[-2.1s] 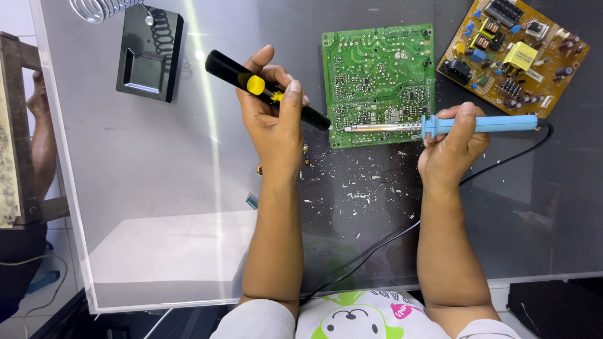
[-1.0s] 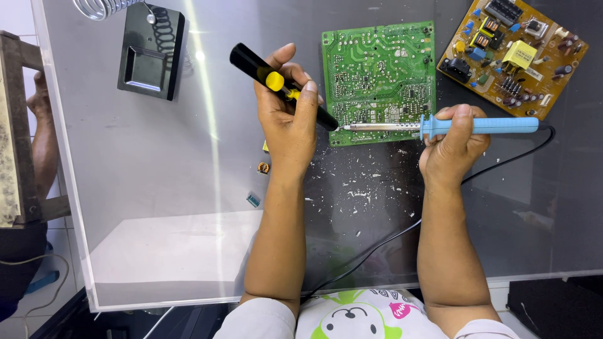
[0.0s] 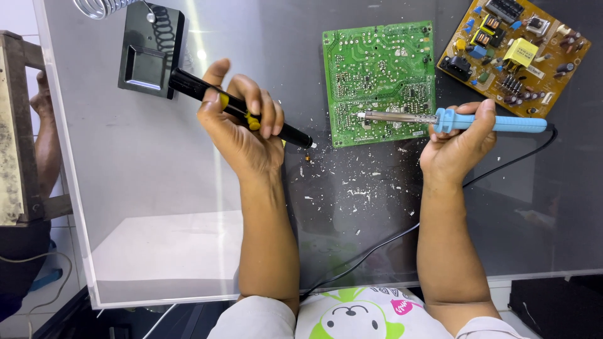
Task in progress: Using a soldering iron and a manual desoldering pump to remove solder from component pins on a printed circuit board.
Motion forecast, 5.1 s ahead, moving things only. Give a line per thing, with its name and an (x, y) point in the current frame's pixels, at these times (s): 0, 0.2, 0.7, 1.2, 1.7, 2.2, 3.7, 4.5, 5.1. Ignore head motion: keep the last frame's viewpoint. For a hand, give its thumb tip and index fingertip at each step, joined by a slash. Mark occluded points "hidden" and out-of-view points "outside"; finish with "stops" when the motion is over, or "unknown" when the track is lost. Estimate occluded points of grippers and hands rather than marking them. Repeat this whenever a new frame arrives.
black and yellow desoldering pump: (245, 113) (243, 111) (262, 104) (265, 102) (265, 102) (261, 100) (254, 116) (251, 126) (265, 114)
blue-handled soldering iron: (452, 121) (458, 125) (452, 131) (443, 132) (440, 132) (439, 130) (455, 127) (453, 127) (447, 113)
left hand: (219, 92)/(231, 65) (220, 91)/(211, 62) (241, 85)/(256, 68) (270, 85)/(259, 67) (272, 86)/(261, 67) (274, 83)/(252, 66) (164, 103)/(226, 88) (220, 108)/(215, 87) (210, 94)/(225, 78)
right hand: (488, 106)/(460, 118) (494, 108)/(466, 121) (485, 114)/(455, 128) (472, 116)/(448, 128) (471, 115)/(446, 127) (471, 110)/(442, 124) (499, 114)/(469, 120) (500, 116)/(468, 122) (462, 133)/(463, 108)

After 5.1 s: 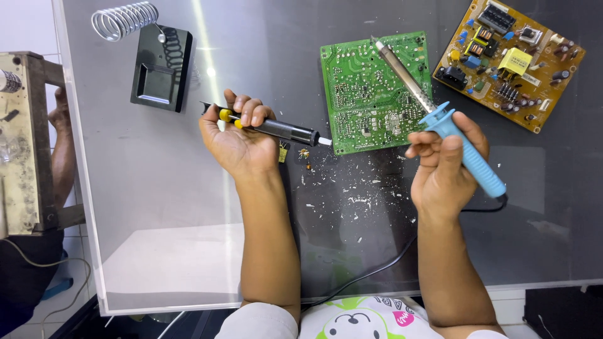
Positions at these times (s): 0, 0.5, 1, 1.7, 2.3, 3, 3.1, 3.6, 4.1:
black and yellow desoldering pump: (266, 125) (284, 130) (283, 130) (282, 131) (285, 130) (301, 103) (306, 102) stops
blue-handled soldering iron: (441, 121) (397, 137) (390, 136) (387, 134) (396, 133) (411, 125) (415, 120) (413, 120) (429, 115)
left hand: (214, 107)/(227, 92) (230, 105)/(245, 90) (229, 107)/(243, 92) (228, 108)/(241, 94) (234, 106)/(246, 93) (288, 95)/(282, 64) (288, 89)/(282, 62) (286, 88)/(283, 68) (287, 90)/(278, 66)
right hand: (456, 140)/(457, 116) (364, 163)/(389, 154) (361, 159)/(383, 153) (358, 158)/(379, 154) (359, 159)/(387, 153) (387, 151)/(414, 138) (392, 147)/(418, 133) (385, 149)/(417, 131) (398, 138)/(430, 128)

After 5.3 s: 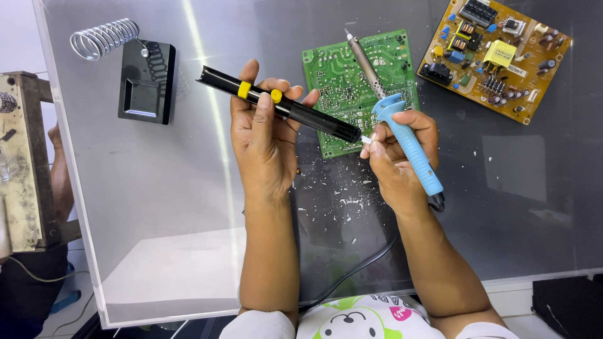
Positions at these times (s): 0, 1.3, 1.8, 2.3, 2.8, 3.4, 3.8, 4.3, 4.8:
black and yellow desoldering pump: (283, 105) (282, 108) (282, 107) (267, 110) (236, 105) (244, 106) (253, 106) (261, 105) (259, 106)
blue-handled soldering iron: (394, 115) (398, 116) (395, 113) (427, 108) (521, 67) (443, 109) (437, 109) (438, 110) (436, 115)
left hand: (265, 99)/(255, 67) (260, 97)/(250, 70) (264, 97)/(251, 68) (236, 96)/(243, 80) (213, 101)/(216, 77) (246, 98)/(235, 80) (257, 98)/(244, 82) (265, 98)/(251, 80) (268, 102)/(249, 80)
right hand: (372, 143)/(397, 121) (371, 143)/(404, 122) (372, 141)/(400, 118) (454, 128)/(442, 101) (564, 56)/(526, 85) (466, 92)/(441, 105) (459, 92)/(436, 106) (454, 94)/(437, 107) (447, 100)/(439, 108)

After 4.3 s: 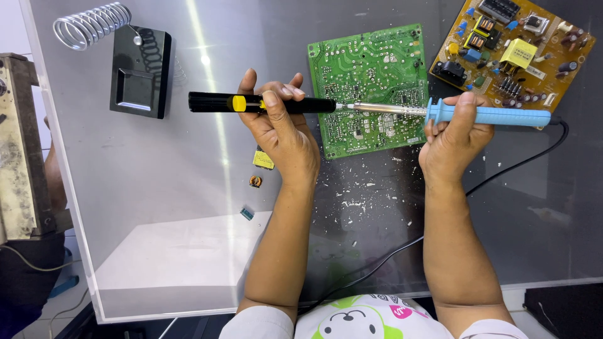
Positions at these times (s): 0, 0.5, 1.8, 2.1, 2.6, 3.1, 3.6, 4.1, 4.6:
black and yellow desoldering pump: (263, 105) (261, 106) (238, 129) (236, 125) (233, 118) (254, 110) (256, 109) (262, 110) (272, 111)
blue-handled soldering iron: (449, 113) (448, 119) (454, 119) (454, 121) (453, 125) (448, 126) (444, 128) (441, 133) (450, 124)
left hand: (267, 97)/(253, 77) (270, 101)/(251, 77) (155, 155)/(244, 147) (192, 119)/(223, 113) (194, 121)/(215, 104) (269, 105)/(245, 87) (272, 106)/(250, 88) (280, 105)/(256, 87) (287, 103)/(267, 87)
right hand: (468, 96)/(449, 109) (461, 103)/(451, 112) (477, 105)/(455, 114) (476, 107)/(454, 116) (477, 112)/(456, 120) (469, 114)/(453, 122) (460, 114)/(448, 122) (453, 120)/(445, 124) (466, 110)/(455, 119)

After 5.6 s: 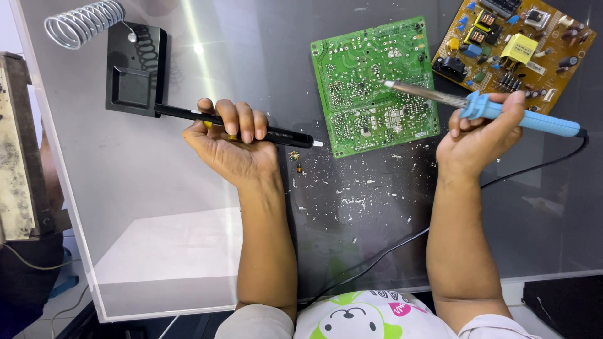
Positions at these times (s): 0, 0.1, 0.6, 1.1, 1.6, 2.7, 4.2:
black and yellow desoldering pump: (237, 125) (238, 124) (249, 102) (254, 104) (259, 104) (266, 105) (201, 143)
blue-handled soldering iron: (481, 106) (485, 103) (456, 109) (449, 113) (447, 113) (445, 112) (452, 115)
left hand: (208, 118)/(207, 107) (204, 118)/(210, 107) (257, 96)/(237, 79) (256, 99)/(224, 77) (270, 98)/(230, 81) (281, 100)/(238, 82) (114, 186)/(213, 166)
right hand: (518, 99)/(489, 105) (522, 95)/(494, 98) (486, 97)/(459, 106) (473, 100)/(452, 109) (467, 100)/(449, 109) (454, 99)/(448, 104) (477, 101)/(456, 107)

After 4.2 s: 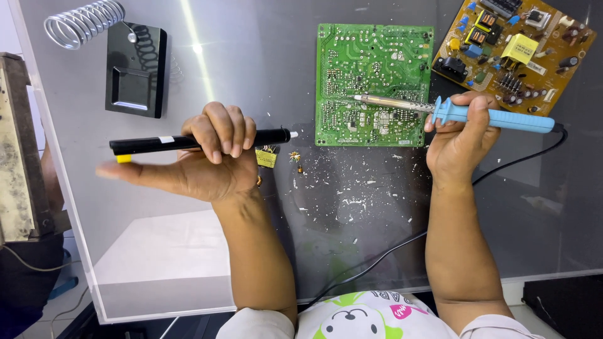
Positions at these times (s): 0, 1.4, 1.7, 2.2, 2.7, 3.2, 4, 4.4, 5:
black and yellow desoldering pump: (203, 141) (254, 106) (256, 105) (281, 109) (290, 116) (260, 110) (249, 105) stops
blue-handled soldering iron: (453, 113) (448, 119) (450, 119) (435, 122) (412, 112) (420, 118) (442, 129) (438, 133) (435, 133)
left hand: (115, 184)/(215, 164) (259, 109)/(241, 88) (265, 104)/(244, 85) (255, 105)/(251, 85) (260, 108)/(261, 89) (251, 107)/(238, 86) (246, 92)/(222, 79) (256, 94)/(228, 81) (258, 95)/(229, 82)
right hand: (478, 99)/(457, 106) (468, 106)/(452, 113) (470, 108)/(452, 113) (448, 133)/(444, 106) (381, 136)/(410, 120) (398, 139)/(419, 126) (483, 127)/(447, 117) (477, 130)/(445, 124) (473, 131)/(442, 125)

